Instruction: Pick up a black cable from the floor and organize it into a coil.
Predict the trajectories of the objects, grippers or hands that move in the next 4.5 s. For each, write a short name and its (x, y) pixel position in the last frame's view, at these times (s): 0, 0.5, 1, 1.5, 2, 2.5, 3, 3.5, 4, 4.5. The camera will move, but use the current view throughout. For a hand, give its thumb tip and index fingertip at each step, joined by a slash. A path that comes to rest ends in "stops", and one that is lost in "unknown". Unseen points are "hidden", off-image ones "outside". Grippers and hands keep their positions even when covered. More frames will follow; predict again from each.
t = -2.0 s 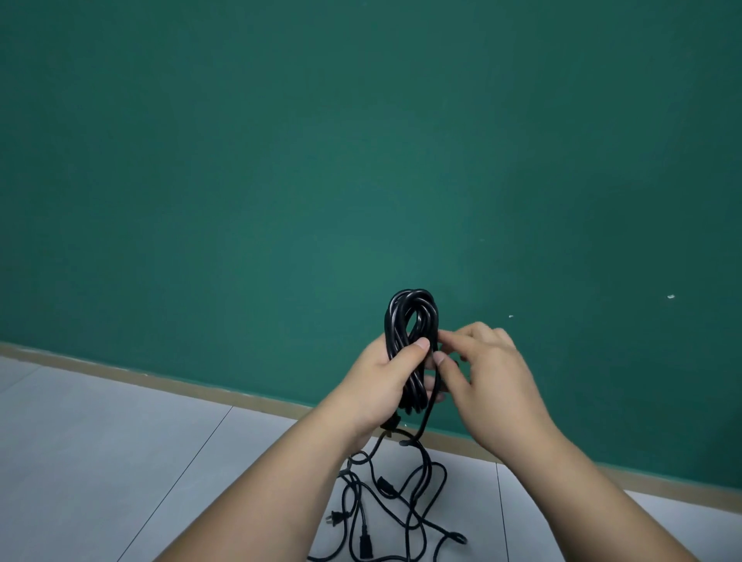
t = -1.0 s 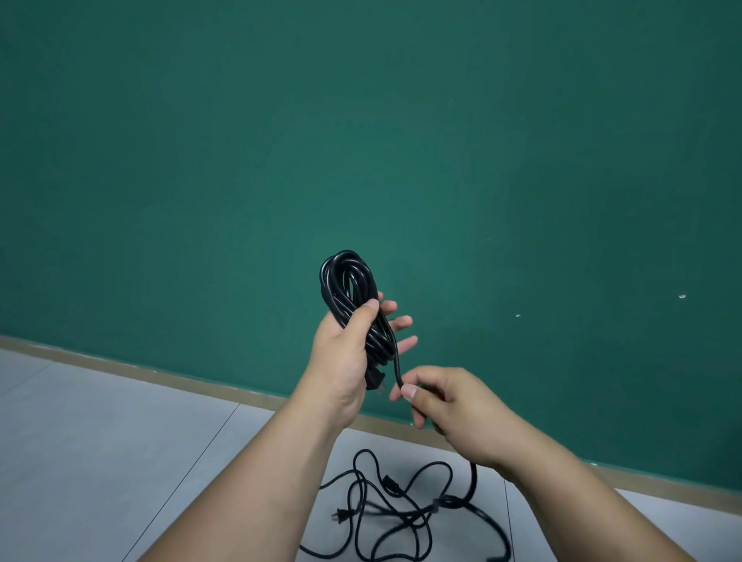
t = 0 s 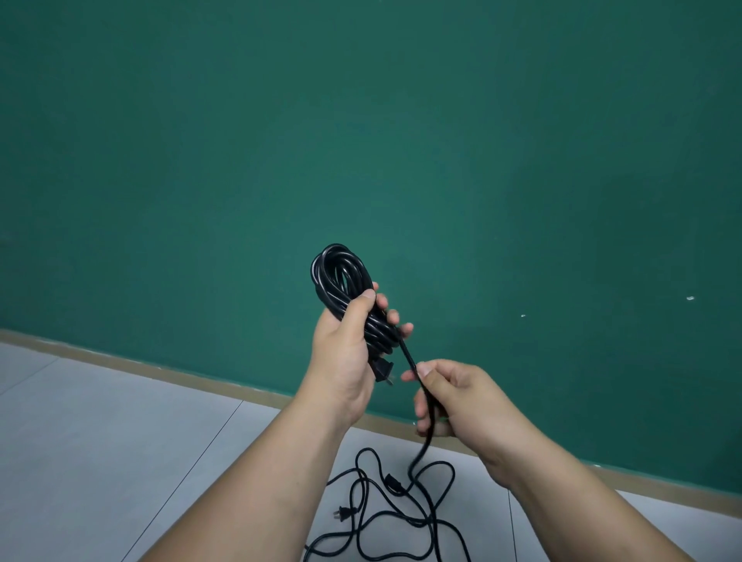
black extension cable: (354, 298) (316, 293) (430, 368) (424, 353) (435, 360) (436, 358) (411, 323) (367, 308) (314, 291) (435, 360)
left hand: (372, 294)/(377, 292) (334, 288)/(335, 298) (447, 335)/(453, 374) (447, 354)/(442, 362) (448, 368)/(441, 382) (450, 360)/(466, 356) (430, 323)/(439, 327) (382, 301)/(388, 303) (335, 280)/(332, 288) (439, 317)/(455, 366)
right hand: (422, 366)/(406, 382) (408, 396)/(410, 408) (446, 355)/(468, 335) (471, 368)/(480, 367) (488, 328)/(475, 327) (478, 327)/(473, 326) (450, 341)/(425, 335) (436, 366)/(424, 381) (420, 393)/(429, 400) (446, 356)/(492, 335)

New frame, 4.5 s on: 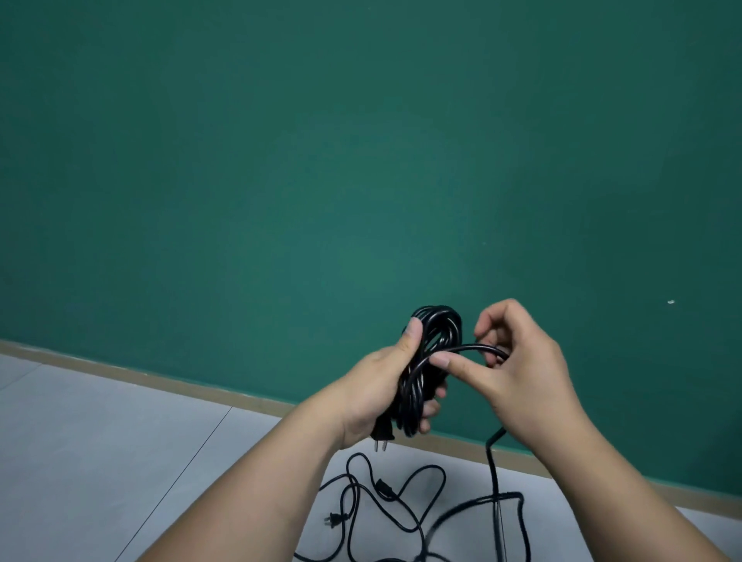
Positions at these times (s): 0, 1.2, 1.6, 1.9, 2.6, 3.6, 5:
black extension cable: (424, 365) (433, 366) (417, 348) (416, 352) (336, 305) (326, 302) (326, 305)
left hand: (427, 323)/(444, 371) (445, 387)/(442, 384) (436, 366)/(439, 352) (430, 366)/(440, 349) (362, 309)/(364, 306) (356, 305)/(355, 304) (354, 298)/(343, 303)
right hand: (435, 361)/(480, 340) (479, 329)/(466, 341) (453, 346)/(450, 341) (445, 349)/(444, 343) (417, 396)/(418, 394) (423, 374)/(439, 374) (408, 387)/(393, 384)

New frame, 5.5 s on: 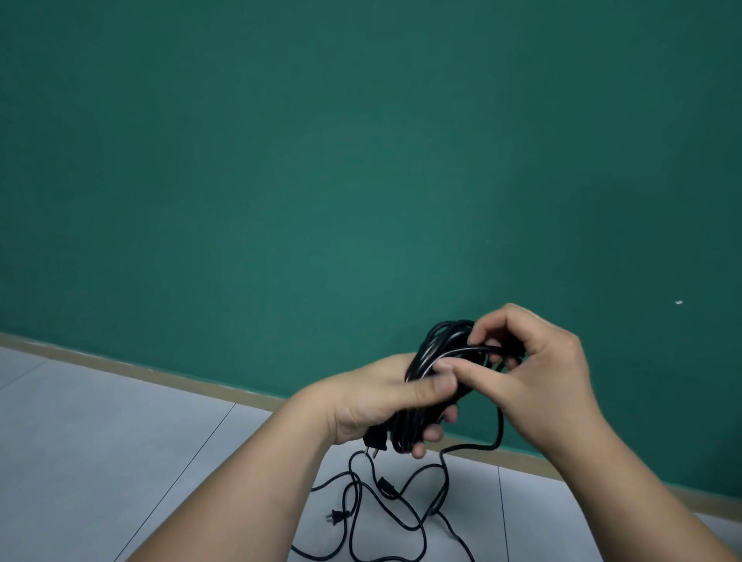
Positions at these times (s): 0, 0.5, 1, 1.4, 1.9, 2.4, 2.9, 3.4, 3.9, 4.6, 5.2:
black extension cable: (431, 373) (411, 359) (420, 361) (423, 359) (390, 329) (319, 314) (374, 339) (418, 376) (447, 397) (424, 355) (341, 305)
left hand: (465, 383)/(464, 389) (420, 383)/(418, 372) (434, 383)/(433, 382) (431, 379)/(446, 360) (411, 339)/(419, 335) (347, 303)/(348, 309) (407, 324)/(394, 345) (426, 407)/(422, 394) (440, 436)/(453, 427) (435, 381)/(444, 357) (372, 310)/(365, 303)
right hand: (440, 366)/(475, 351) (476, 334)/(476, 338) (478, 332)/(461, 331) (457, 341)/(446, 338) (430, 356)/(405, 369) (392, 379)/(375, 399) (411, 375)/(428, 365) (468, 387)/(471, 379) (488, 338)/(489, 345) (456, 344)/(451, 339) (423, 405)/(409, 406)

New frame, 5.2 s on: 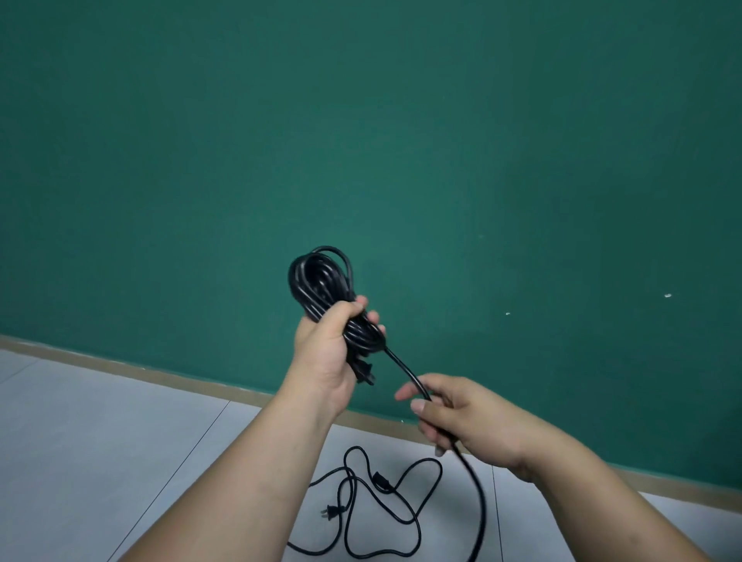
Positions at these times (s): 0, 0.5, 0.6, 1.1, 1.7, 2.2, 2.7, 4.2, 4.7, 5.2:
black extension cable: (333, 301) (387, 362) (412, 385) (470, 420) (391, 366) (390, 379) (455, 431) (413, 341) (415, 341) (440, 352)
left hand: (364, 306)/(357, 299) (420, 377)/(405, 362) (435, 414)/(432, 392) (445, 462)/(439, 434) (396, 399)/(390, 343) (383, 406)/(384, 369) (458, 459)/(437, 427) (405, 316)/(411, 333) (402, 305)/(424, 325) (437, 333)/(437, 336)
right hand: (415, 400)/(401, 402) (457, 352)/(455, 346) (455, 353)/(457, 345) (470, 380)/(458, 385) (421, 390)/(435, 413) (408, 427)/(417, 436) (437, 424)/(455, 391) (436, 347)/(432, 318) (449, 338)/(441, 325) (448, 327)/(444, 331)

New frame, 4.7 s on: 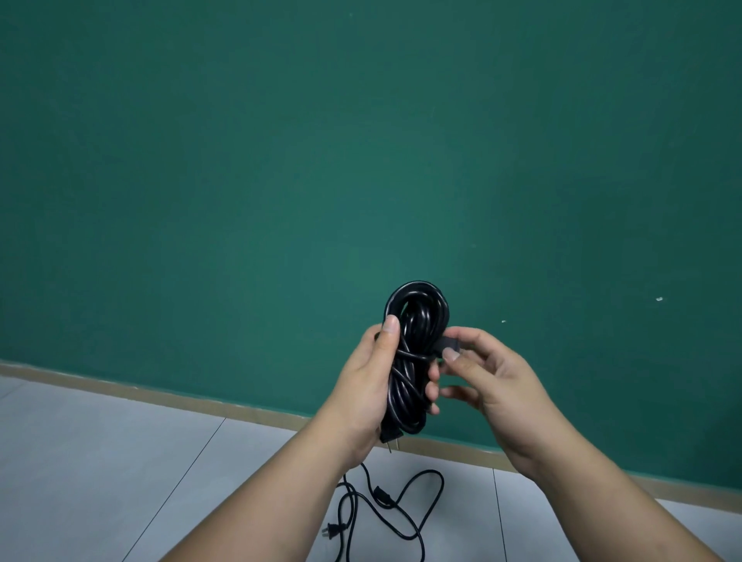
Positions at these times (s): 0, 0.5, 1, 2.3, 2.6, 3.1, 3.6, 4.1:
black extension cable: (412, 355) (437, 365) (432, 365) (445, 373) (441, 374) (457, 380) (460, 377) (434, 377)
left hand: (398, 318)/(420, 337) (434, 346)/(434, 349) (428, 340)/(427, 347) (439, 344)/(444, 340) (435, 346)/(443, 342) (464, 387)/(461, 365) (462, 377)/(449, 376) (436, 354)/(435, 359)
right hand: (446, 350)/(437, 337) (444, 339)/(440, 344) (451, 335)/(442, 332) (456, 343)/(448, 337) (455, 349)/(443, 337) (474, 378)/(471, 349) (469, 369)/(470, 342) (484, 336)/(452, 344)

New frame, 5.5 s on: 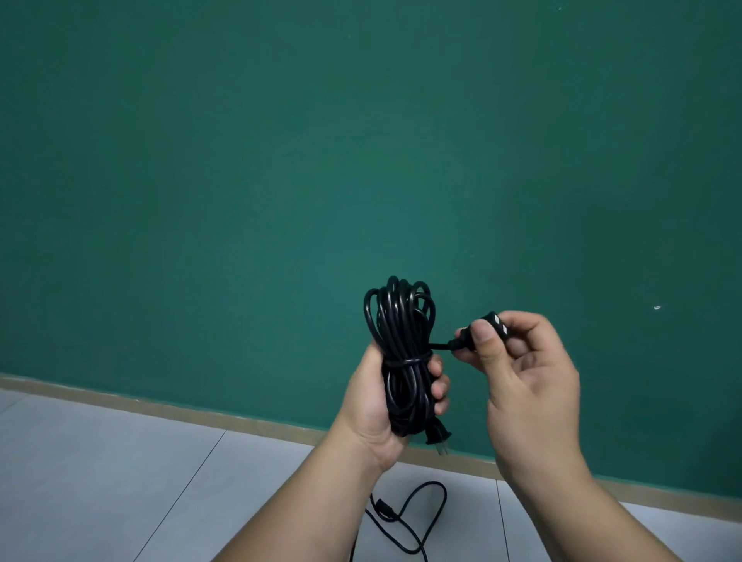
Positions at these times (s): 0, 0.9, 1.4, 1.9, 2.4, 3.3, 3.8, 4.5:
black extension cable: (406, 356) (414, 369) (430, 365) (430, 360) (438, 358) (454, 355) (462, 367) (462, 372)
left hand: (401, 326)/(434, 344) (407, 322)/(466, 348) (422, 315)/(465, 342) (415, 318)/(442, 322) (418, 337)/(434, 337) (469, 342)/(448, 336) (430, 329)/(448, 344) (472, 361)/(451, 345)
right hand: (482, 327)/(489, 328) (443, 350)/(450, 331) (456, 345)/(455, 328) (443, 350)/(433, 328) (453, 343)/(441, 333) (460, 337)/(457, 324) (470, 335)/(462, 320) (471, 339)/(451, 338)

